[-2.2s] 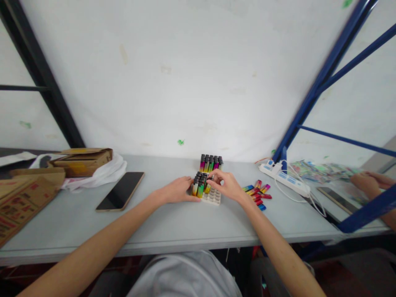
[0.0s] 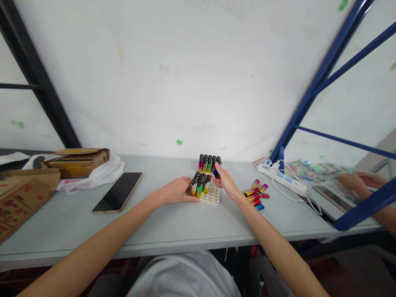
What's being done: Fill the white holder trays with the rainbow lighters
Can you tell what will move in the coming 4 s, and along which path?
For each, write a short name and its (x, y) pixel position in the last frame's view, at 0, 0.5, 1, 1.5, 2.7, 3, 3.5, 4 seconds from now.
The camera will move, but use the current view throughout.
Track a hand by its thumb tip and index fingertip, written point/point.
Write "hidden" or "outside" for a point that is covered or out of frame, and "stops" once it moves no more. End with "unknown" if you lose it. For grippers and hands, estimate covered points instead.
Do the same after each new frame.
blue rainbow lighter: (216, 173) (216, 176) (216, 177) (216, 183) (207, 189) stops
green rainbow lighter: (249, 193) (249, 193) (249, 193) (249, 193) (249, 193) (249, 193) (249, 193) (234, 182)
red rainbow lighter: (256, 202) (256, 202) (256, 202) (256, 202) (256, 202) (256, 202) (256, 202) (239, 195)
blue rainbow lighter: (259, 207) (259, 207) (259, 207) (259, 207) (259, 207) (259, 207) (259, 207) (242, 199)
red rainbow lighter: (252, 198) (252, 198) (252, 198) (252, 198) (252, 198) (252, 198) (252, 198) (238, 191)
right hand: (214, 163)/(215, 179) (212, 167)/(217, 181) (212, 169)/(216, 182) (212, 174)/(210, 177) (205, 186)/(210, 183) (209, 183)/(212, 179) (253, 189)/(250, 179) (238, 187)/(236, 183)

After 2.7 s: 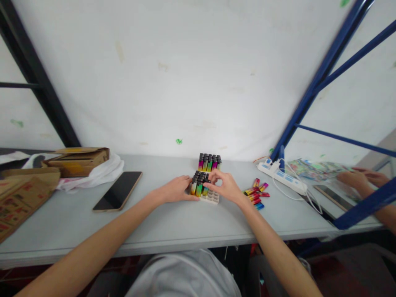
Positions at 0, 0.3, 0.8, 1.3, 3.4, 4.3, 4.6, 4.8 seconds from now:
red rainbow lighter: hidden hidden hidden hidden (219, 170) (210, 190) stops
green rainbow lighter: (249, 191) (249, 191) (249, 191) (233, 181) hidden (223, 177) stops
red rainbow lighter: (256, 183) (256, 183) (252, 181) (250, 180) (245, 181) stops
red rainbow lighter: (254, 202) (254, 202) (254, 202) (238, 194) (244, 197) stops
magenta rainbow lighter: (263, 187) (263, 187) (259, 185) (257, 183) (252, 184) stops
blue rainbow lighter: (259, 206) (259, 206) (259, 206) (240, 198) (240, 202) stops
red rainbow lighter: (253, 196) (253, 196) (253, 196) (238, 190) stops
right hand: (204, 185)/(209, 182) (209, 182)/(212, 178) (252, 188)/(250, 178) (237, 186)/(236, 182) (216, 167)/(220, 178) (207, 193)/(212, 200) (205, 192)/(209, 200) (202, 191)/(210, 200)

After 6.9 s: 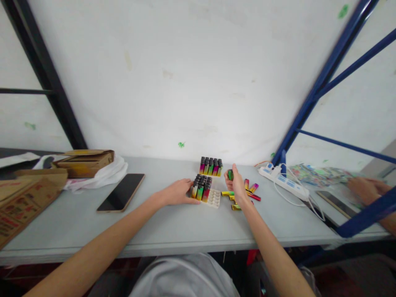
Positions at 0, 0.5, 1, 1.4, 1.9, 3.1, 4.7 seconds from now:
green rainbow lighter: (230, 174) (226, 174) (221, 173) (215, 183) stops
green rainbow lighter: (228, 194) (228, 194) (228, 194) (228, 194) (228, 194) (229, 173) (225, 169)
right hand: (230, 163)/(227, 177) (225, 165)/(226, 179) (221, 165)/(215, 173) (213, 178)/(214, 178) (211, 183)/(215, 182) (225, 172)/(227, 168) (216, 168)/(218, 176)

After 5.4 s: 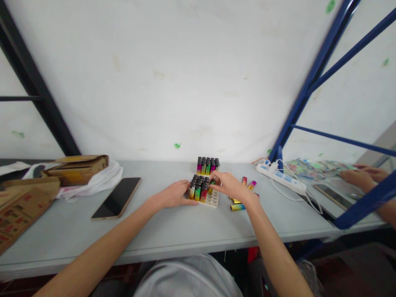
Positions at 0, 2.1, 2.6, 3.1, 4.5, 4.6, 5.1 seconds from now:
red rainbow lighter: (244, 181) (229, 168) (221, 172) (221, 172) (212, 187) stops
right hand: (211, 186)/(211, 184) (225, 168)/(225, 167) (213, 168)/(220, 179) (213, 170)/(219, 180) (211, 189)/(214, 185) (211, 192)/(215, 187) (213, 193)/(219, 189)

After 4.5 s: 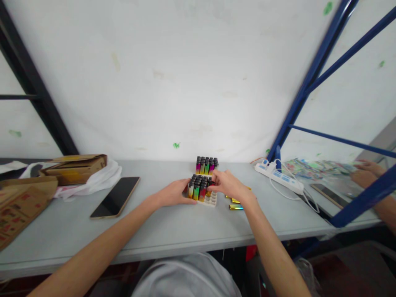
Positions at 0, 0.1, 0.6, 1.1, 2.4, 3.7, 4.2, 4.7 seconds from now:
red rainbow lighter: (243, 200) (243, 200) (243, 200) (240, 201) (237, 159) (217, 173) (215, 184) (210, 192)
right hand: (209, 188)/(213, 184) (209, 192)/(214, 187) (211, 193)/(217, 189) (249, 205)/(245, 202) (237, 151)/(236, 160) (210, 174)/(213, 179) (208, 189)/(208, 191) (210, 189)/(207, 188)

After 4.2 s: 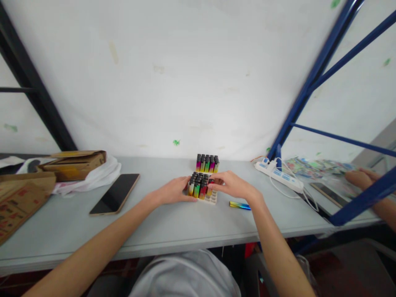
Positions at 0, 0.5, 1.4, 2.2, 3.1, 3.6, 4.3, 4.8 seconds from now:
red rainbow lighter: (215, 181) (210, 190) stops
magenta rainbow lighter: (241, 184) (241, 184) (241, 184) (241, 184) (238, 170) (233, 160) (225, 167) (223, 166)
right hand: (208, 187)/(208, 188) (210, 187)/(208, 186) (209, 192)/(207, 190) (243, 176)/(242, 176) (235, 168)/(235, 167) (225, 156)/(227, 166) (217, 164)/(224, 174) (215, 163)/(220, 172)

